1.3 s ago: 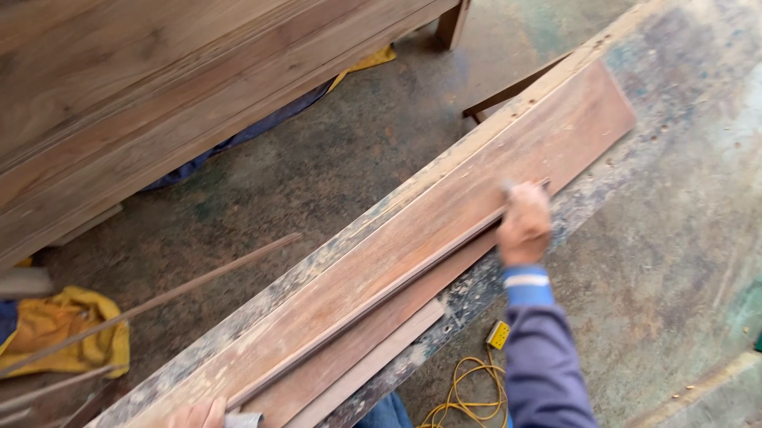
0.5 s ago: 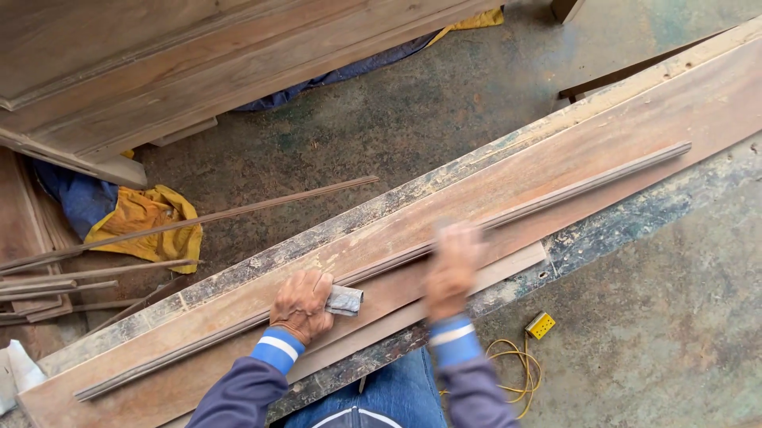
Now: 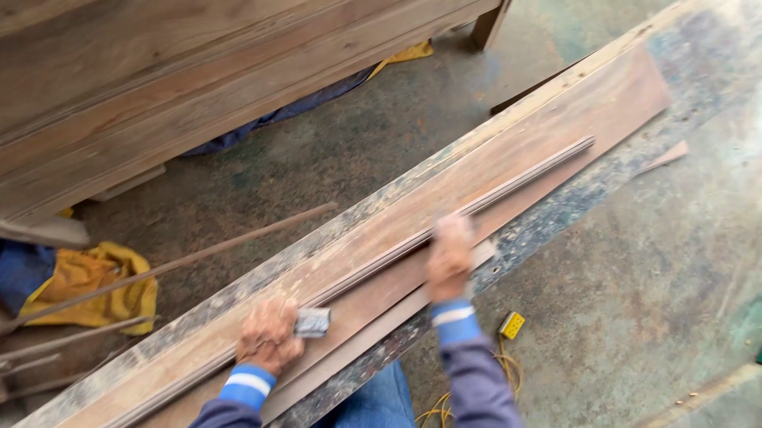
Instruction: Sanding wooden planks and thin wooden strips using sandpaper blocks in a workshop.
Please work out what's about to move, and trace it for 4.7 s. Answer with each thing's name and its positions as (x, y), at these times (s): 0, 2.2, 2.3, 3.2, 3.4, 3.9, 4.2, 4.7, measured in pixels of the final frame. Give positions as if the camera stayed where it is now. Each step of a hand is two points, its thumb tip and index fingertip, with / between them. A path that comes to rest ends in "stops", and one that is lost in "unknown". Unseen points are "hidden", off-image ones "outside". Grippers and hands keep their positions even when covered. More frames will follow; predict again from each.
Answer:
long grooved wooden strip: (363, 272) (364, 290) (367, 283) (329, 294) (325, 298) (317, 299) (319, 298) (346, 284)
flat gray sandpaper piece: (448, 225) (564, 156) (568, 147) (359, 280) (447, 222) (380, 265) (399, 251) (445, 214)
folded blue-gray sandpaper block: (312, 322) (292, 348) (293, 344) (322, 320) stops
left hand: (294, 331)/(294, 309) (271, 341)/(273, 326) (277, 339)/(276, 323) (299, 324)/(298, 309) (298, 325)/(298, 307) (299, 324)/(299, 305) (298, 324)/(299, 302) (300, 328)/(299, 299)
right hand: (440, 240)/(439, 220) (558, 160)/(559, 156) (564, 156)/(561, 153) (373, 292)/(352, 278) (434, 237)/(424, 224) (382, 284)/(373, 262) (409, 261)/(390, 248) (456, 227)/(438, 213)

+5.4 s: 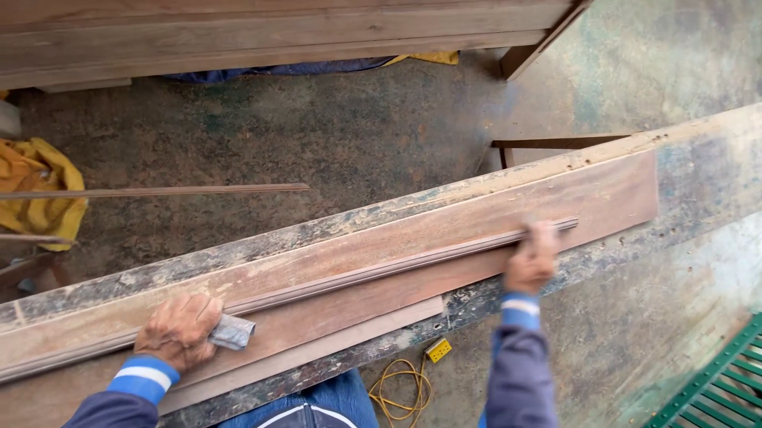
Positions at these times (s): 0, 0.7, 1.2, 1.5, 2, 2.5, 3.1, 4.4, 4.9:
long grooved wooden strip: (281, 297) (293, 301) (278, 308) (243, 322) (216, 328) (264, 320) (269, 320) (297, 315) (293, 316)
flat gray sandpaper piece: (535, 232) (391, 271) (390, 275) (318, 298) (406, 293) (449, 277) (466, 257) (494, 249) (504, 237)
folded blue-gray sandpaper block: (232, 332) (234, 336) (141, 372) (137, 378) (146, 383) (171, 369) stops
left hand: (213, 331)/(219, 302) (211, 334)/(222, 303) (103, 371)/(114, 345) (109, 378)/(122, 348) (115, 373)/(123, 347) (141, 375)/(151, 347) (168, 374)/(160, 347) (174, 366)/(167, 339) (165, 365)/(169, 336)
right hand: (530, 236)/(525, 224) (378, 289)/(378, 273) (380, 293)/(378, 277) (314, 308)/(300, 295) (398, 301)/(387, 287) (442, 286)/(442, 270) (445, 269)/(441, 253) (477, 262)/(484, 247) (493, 247)/(496, 230)

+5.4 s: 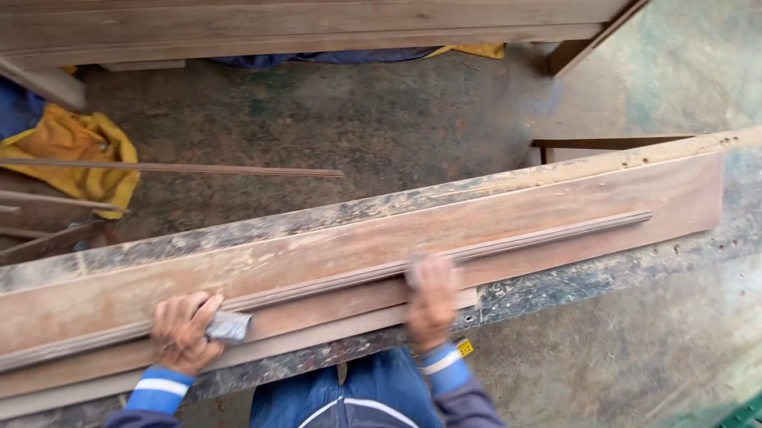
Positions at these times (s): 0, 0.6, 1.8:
flat gray sandpaper piece: (426, 270) (343, 277) (504, 232)
left hand: (219, 337)/(219, 297) (236, 328)/(225, 306) (200, 314)/(199, 296)
right hand: (425, 283)/(419, 262) (341, 295)/(326, 277) (499, 241)/(500, 225)

